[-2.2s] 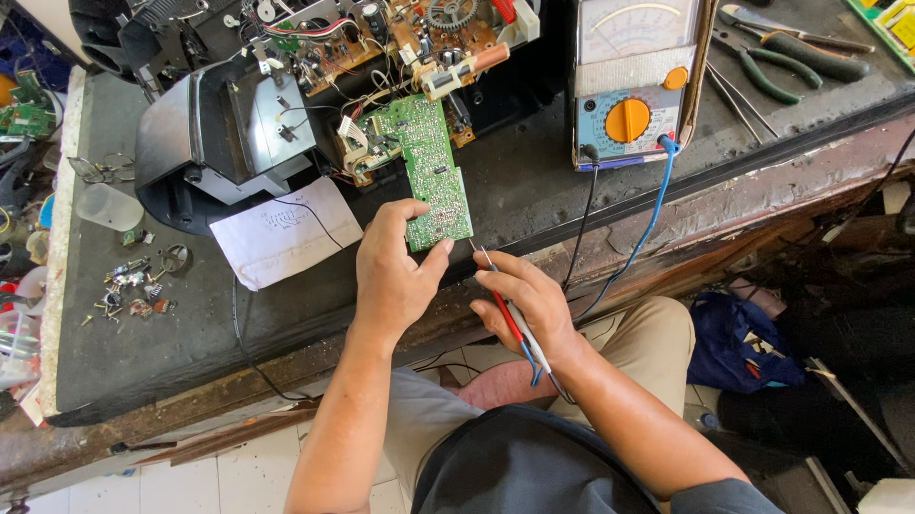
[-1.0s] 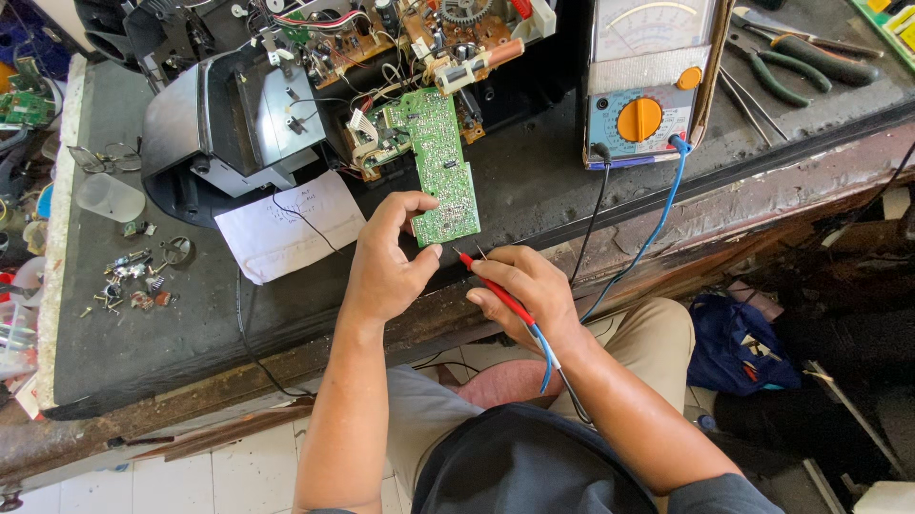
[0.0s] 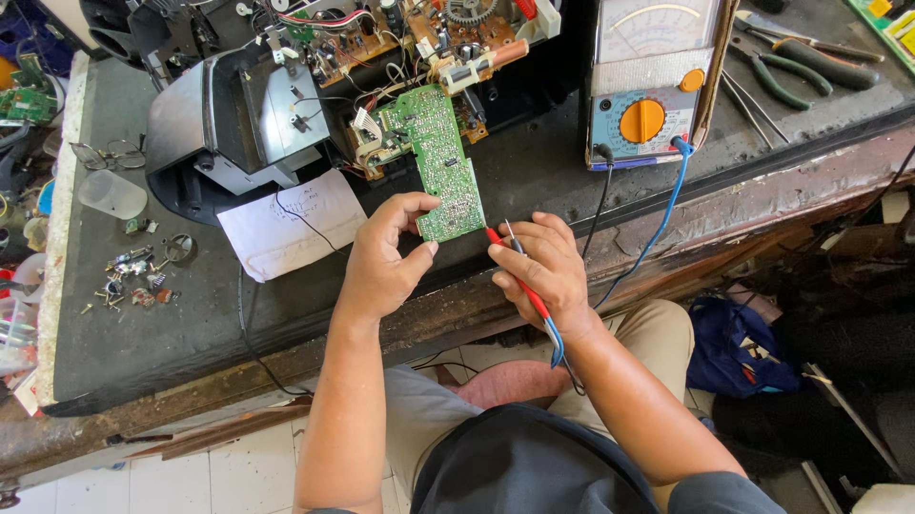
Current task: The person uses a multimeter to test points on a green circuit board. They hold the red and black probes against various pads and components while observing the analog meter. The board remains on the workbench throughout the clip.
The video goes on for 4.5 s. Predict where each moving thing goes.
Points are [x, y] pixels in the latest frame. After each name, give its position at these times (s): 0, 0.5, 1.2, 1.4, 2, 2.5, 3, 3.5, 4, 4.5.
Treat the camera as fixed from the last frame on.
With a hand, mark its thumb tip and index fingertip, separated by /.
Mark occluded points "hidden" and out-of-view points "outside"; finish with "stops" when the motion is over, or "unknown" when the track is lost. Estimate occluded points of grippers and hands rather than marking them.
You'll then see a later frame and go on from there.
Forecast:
red multimeter probe with blue lead: [522, 278] [523, 279] [521, 279] [521, 278] [521, 280] [532, 263] [519, 252] [511, 258] [510, 247] [508, 249]
grey multimeter probe with black lead: [526, 264] [524, 259] [523, 258] [522, 257] [523, 259] [549, 287] [539, 285] [528, 287] [529, 275] [528, 278]
left hand: [433, 246]/[435, 202] [433, 245]/[433, 203] [424, 222]/[428, 209] [427, 219]/[425, 212] [414, 228]/[424, 201] [467, 226]/[462, 196] [455, 216]/[465, 202] [425, 234]/[436, 216] [432, 234]/[436, 213] [434, 237]/[436, 216]
right hand: [496, 277]/[491, 250] [495, 278]/[490, 253] [495, 279]/[490, 254] [495, 279]/[489, 253] [494, 279]/[491, 253] [502, 258]/[507, 228] [487, 252]/[493, 226] [482, 257]/[484, 232] [483, 242]/[486, 220] [484, 243]/[483, 225]

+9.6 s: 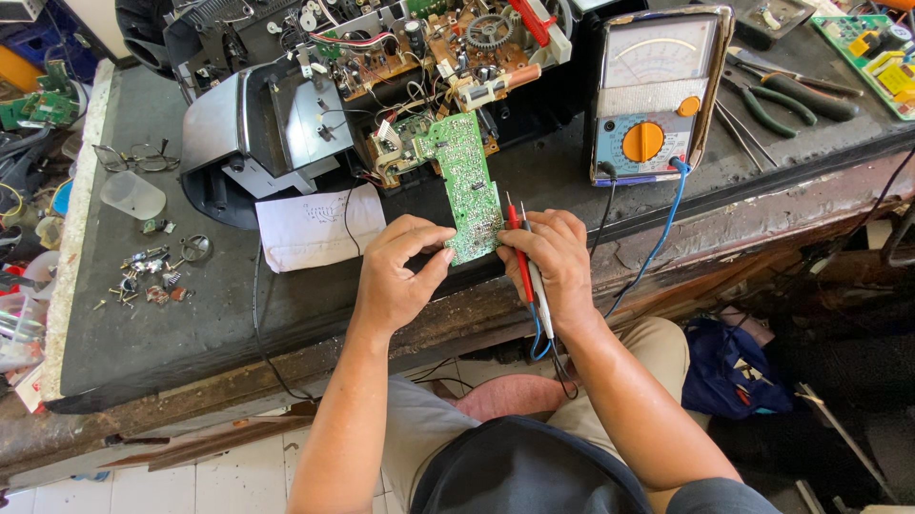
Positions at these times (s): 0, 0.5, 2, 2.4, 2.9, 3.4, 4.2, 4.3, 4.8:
red multimeter probe with blue lead: [522, 257] [521, 256] [425, 297] [433, 278] [425, 278] [404, 256] [424, 272] stops
grey multimeter probe with black lead: [539, 286] [538, 285] [580, 304] [561, 288] [547, 276] [548, 275] [536, 260] [534, 257] [531, 250]
left hand: [451, 246]/[454, 232] [451, 248]/[455, 232] [421, 303]/[441, 275] [449, 266]/[438, 257] [442, 263]/[430, 258] [416, 243]/[407, 227] [445, 252]/[432, 243] stops
right hand: [498, 246]/[502, 236] [498, 245]/[500, 236] [543, 279]/[523, 229] [511, 249]/[522, 232] [494, 242]/[494, 220] [508, 233]/[501, 206] [490, 236]/[494, 216] [490, 232]/[494, 213] [486, 228]/[490, 207]

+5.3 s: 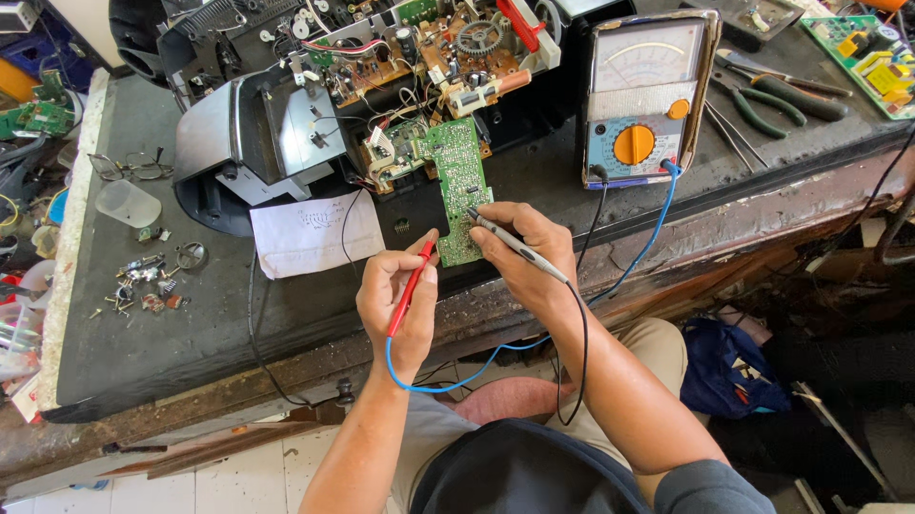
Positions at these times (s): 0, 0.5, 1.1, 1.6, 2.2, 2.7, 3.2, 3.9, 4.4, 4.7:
red multimeter probe with blue lead: [409, 288] [414, 298] [416, 296] [417, 295] [416, 296] [415, 295] [416, 294] [395, 284] [413, 247] [416, 245]
grey multimeter probe with black lead: [523, 251] [522, 252] [521, 252] [562, 253] [560, 285] [549, 285] [550, 283] [572, 281] [529, 242] [533, 240]
left hand: [432, 268]/[423, 264] [439, 276]/[432, 280] [438, 272]/[433, 276] [438, 273]/[433, 277] [439, 270]/[434, 275] [440, 270]/[435, 275] [440, 271]/[435, 275] [416, 255]/[413, 254] [450, 257]/[446, 229] [445, 252]/[448, 227]
right hand: [476, 230]/[482, 210] [474, 233]/[480, 212] [474, 235]/[478, 212] [511, 226]/[515, 207] [511, 262]/[515, 240] [507, 259]/[505, 238] [508, 259]/[508, 242] [527, 248]/[539, 225] [491, 216]/[494, 179] [485, 217]/[492, 183]

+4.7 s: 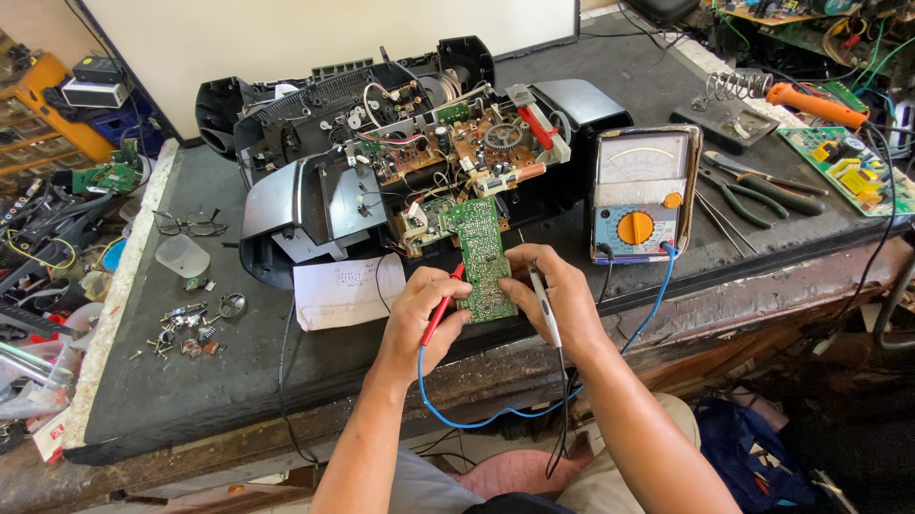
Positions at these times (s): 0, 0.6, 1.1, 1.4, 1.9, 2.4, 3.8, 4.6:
grey multimeter probe with black lead: [546, 307] [548, 301] [559, 292] [558, 294] [557, 295] [556, 297] [571, 339] [557, 357]
left hand: [466, 313]/[470, 291] [460, 309]/[464, 289] [458, 304]/[458, 280] [451, 291]/[458, 280] [465, 309]/[461, 276] stops
right hand: [503, 284]/[511, 255] [502, 281]/[508, 251] [515, 274]/[516, 244] [516, 273]/[515, 243] [513, 275]/[511, 245] [512, 277]/[510, 249] [520, 309]/[527, 304] [511, 324]/[515, 320]

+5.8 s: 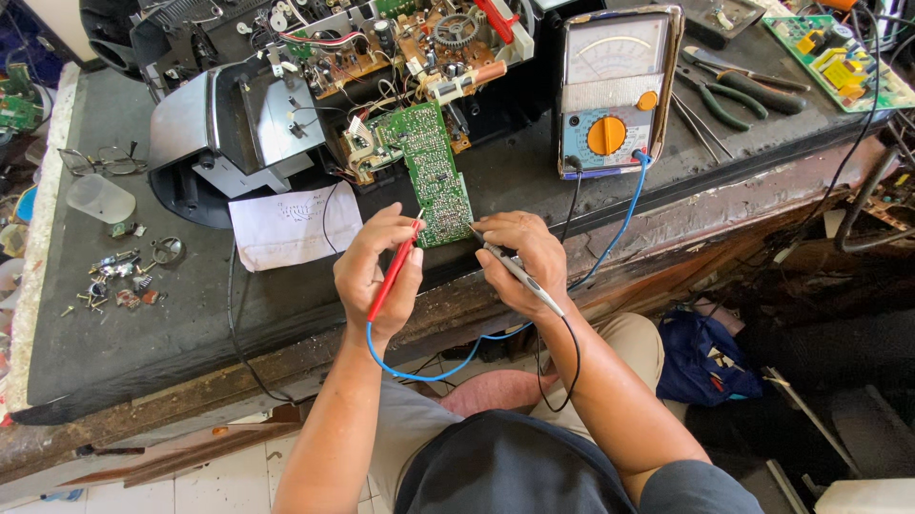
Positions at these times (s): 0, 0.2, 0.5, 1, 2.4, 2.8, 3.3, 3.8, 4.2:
red multimeter probe with blue lead: [393, 271] [405, 270] [401, 262] [402, 260] [403, 263] [402, 262] stops
left hand: [419, 247]/[417, 230] [433, 246]/[432, 231] stops

